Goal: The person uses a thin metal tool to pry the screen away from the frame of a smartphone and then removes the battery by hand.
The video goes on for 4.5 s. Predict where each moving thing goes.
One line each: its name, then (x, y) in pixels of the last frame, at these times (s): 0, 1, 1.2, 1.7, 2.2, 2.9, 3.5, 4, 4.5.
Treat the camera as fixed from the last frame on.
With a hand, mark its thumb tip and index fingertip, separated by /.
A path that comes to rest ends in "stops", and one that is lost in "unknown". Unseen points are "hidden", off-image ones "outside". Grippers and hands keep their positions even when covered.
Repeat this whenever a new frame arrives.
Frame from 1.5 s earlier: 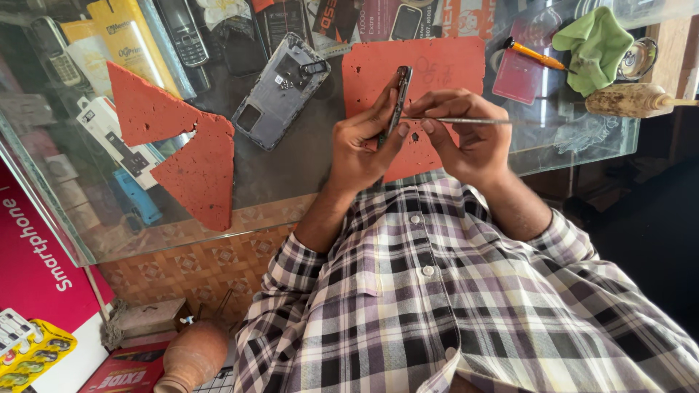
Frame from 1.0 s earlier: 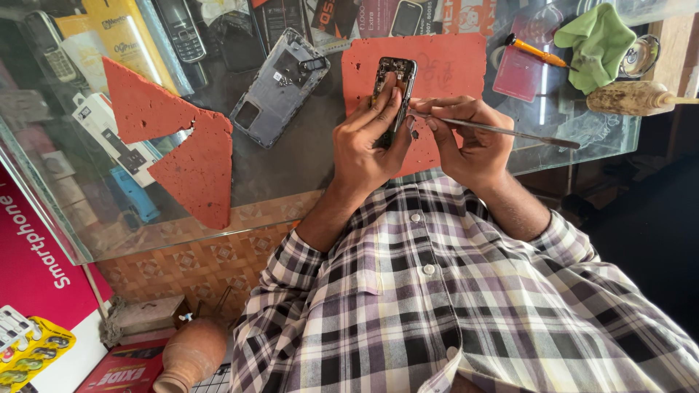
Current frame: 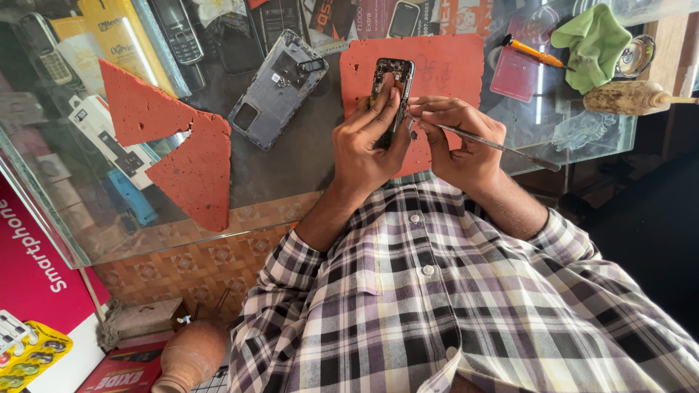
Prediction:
smartphone without back cover: (389, 104) (377, 117) (374, 115) (382, 114) (381, 96) (381, 94) (396, 93) stops
thin metal pry tool: (485, 142) (560, 113) (555, 111) (463, 145) (490, 182) (505, 174) (508, 126) (499, 141) (497, 148)
left hand: (403, 117)/(398, 86) (344, 107)/(382, 98) (337, 101)/(385, 87) (342, 100)/(386, 86) (336, 104)/(384, 64) (348, 108)/(383, 67) (408, 131)/(402, 81) stops
right hand: (422, 117)/(428, 118) (490, 92)/(499, 90) (487, 96)/(496, 95) (423, 144)/(425, 132) (409, 177)/(427, 159) (428, 154)/(441, 167) (443, 114)/(448, 113) (434, 119)/(438, 123) (431, 120)/(437, 128)

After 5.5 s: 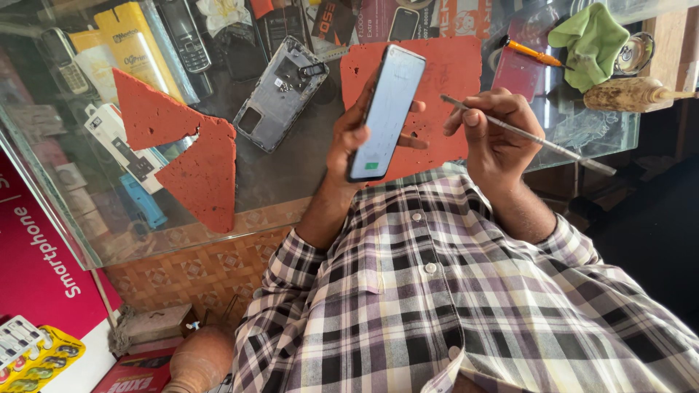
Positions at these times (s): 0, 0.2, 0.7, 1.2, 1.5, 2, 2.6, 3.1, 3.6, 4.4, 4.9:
smartphone without back cover: (387, 114) (384, 113) (374, 98) (380, 98) (376, 111) (377, 123) (376, 124) (378, 122) (376, 123) (375, 127) (362, 139)
thin metal pry tool: (526, 134) (527, 130) (467, 141) (454, 141) (446, 154) (465, 141) (463, 134) (469, 124) (460, 118) (477, 109) (462, 140)
left hand: (363, 128)/(390, 71) (352, 123)/(385, 71) (325, 107)/(376, 67) (354, 87)/(369, 67) (369, 84)/(370, 82) (370, 92)/(368, 102) (371, 91)/(367, 102) (371, 90)/(377, 95) (371, 90)/(374, 97) (367, 98)/(370, 96) (336, 108)/(359, 96)
right hand: (472, 110)/(472, 108) (473, 108)/(472, 106) (435, 121)/(428, 107) (416, 130)/(417, 110) (415, 136)/(407, 121) (420, 127)/(420, 130) (420, 123)/(421, 129) (438, 115)/(431, 119) (430, 112)/(430, 123) (450, 97)/(435, 102) (433, 125)/(415, 117)

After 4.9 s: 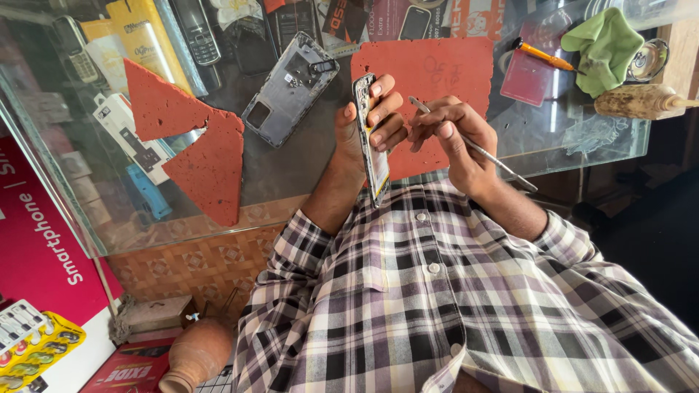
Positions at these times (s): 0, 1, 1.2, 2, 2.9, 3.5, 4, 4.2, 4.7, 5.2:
smartphone without back cover: (371, 140) (421, 114) (418, 115) (422, 124) stops
thin metal pry tool: (473, 144) (466, 144) (462, 149) (509, 73) (498, 67) (497, 67) (493, 64) (489, 62) (496, 68) (496, 67)
left hand: (347, 108)/(370, 96) (383, 93)/(401, 105) (384, 95)/(398, 106) (397, 105)/(406, 112) (395, 106)/(406, 111) (396, 107)/(406, 113) stops
right hand: (444, 128)/(426, 120) (444, 116)/(449, 108) (439, 125)/(443, 114) (445, 108)/(450, 100) (438, 102)/(449, 98) (440, 102)/(447, 98) (439, 101)/(447, 99) (437, 101)/(447, 99) (444, 97)/(449, 95) (440, 102)/(447, 101)

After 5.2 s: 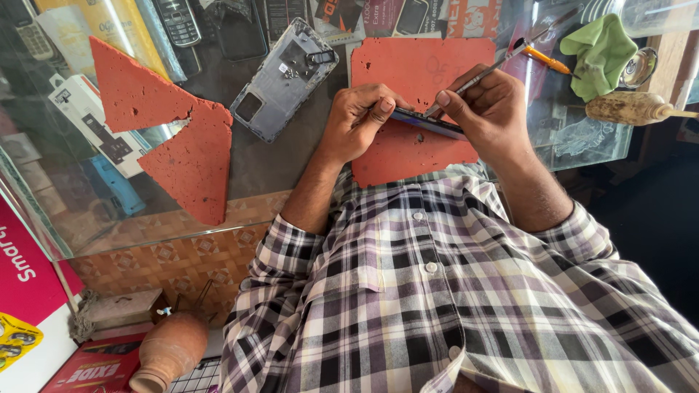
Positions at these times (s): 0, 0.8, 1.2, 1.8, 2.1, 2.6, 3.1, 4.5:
thin metal pry tool: (500, 62) (505, 63) (511, 64) (509, 66) (509, 68) (512, 72) (509, 66) (524, 63)
right hand: (442, 97)/(448, 96) (435, 103)/(446, 99) (452, 89)/(457, 90) (443, 99)/(449, 98) (441, 99)/(447, 98) (441, 103)/(445, 100) (438, 101)/(445, 99) (483, 72)/(482, 78)

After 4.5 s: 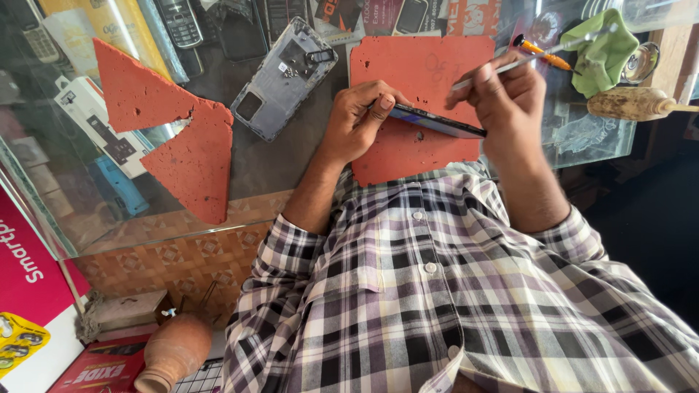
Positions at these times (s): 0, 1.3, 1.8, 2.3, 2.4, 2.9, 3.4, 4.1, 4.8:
smartphone without back cover: (424, 119) (418, 104) (400, 116) (404, 126) stops
left hand: (394, 98)/(404, 107) (423, 113)/(387, 27) (408, 102)/(390, 92) (418, 108)/(404, 102) (418, 109)/(405, 103) (421, 111)/(402, 106) (421, 110)/(398, 103) (421, 105)/(405, 110) (419, 101)/(410, 103)
right hand: (483, 69)/(483, 76) (431, 124)/(442, 109) (420, 142)/(423, 120) (431, 123)/(435, 132) (431, 123)/(435, 132) (430, 125)/(437, 134) (429, 125)/(436, 134) (436, 122)/(436, 128) (437, 117)/(436, 125)

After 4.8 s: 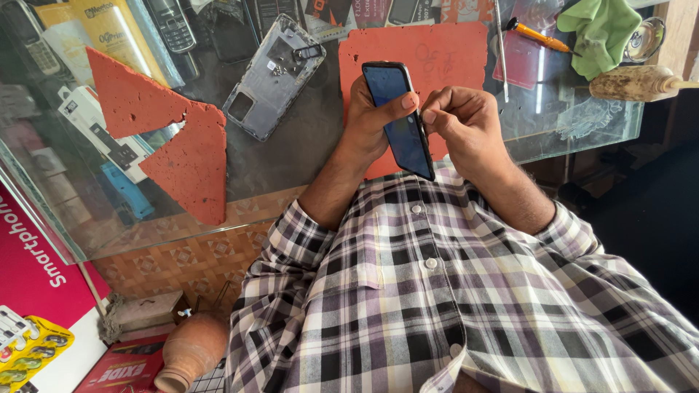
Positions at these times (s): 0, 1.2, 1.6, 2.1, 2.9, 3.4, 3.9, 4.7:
smartphone without back cover: (399, 120) (389, 103) (389, 109) (389, 116) stops
left hand: (411, 97)/(403, 99) (396, 76)/(378, 54) (400, 73)/(381, 75) (400, 82)/(367, 87) stops
right hand: (430, 112)/(430, 120) (414, 146)/(420, 98) (424, 125)/(419, 107) (415, 107)/(416, 113) stops

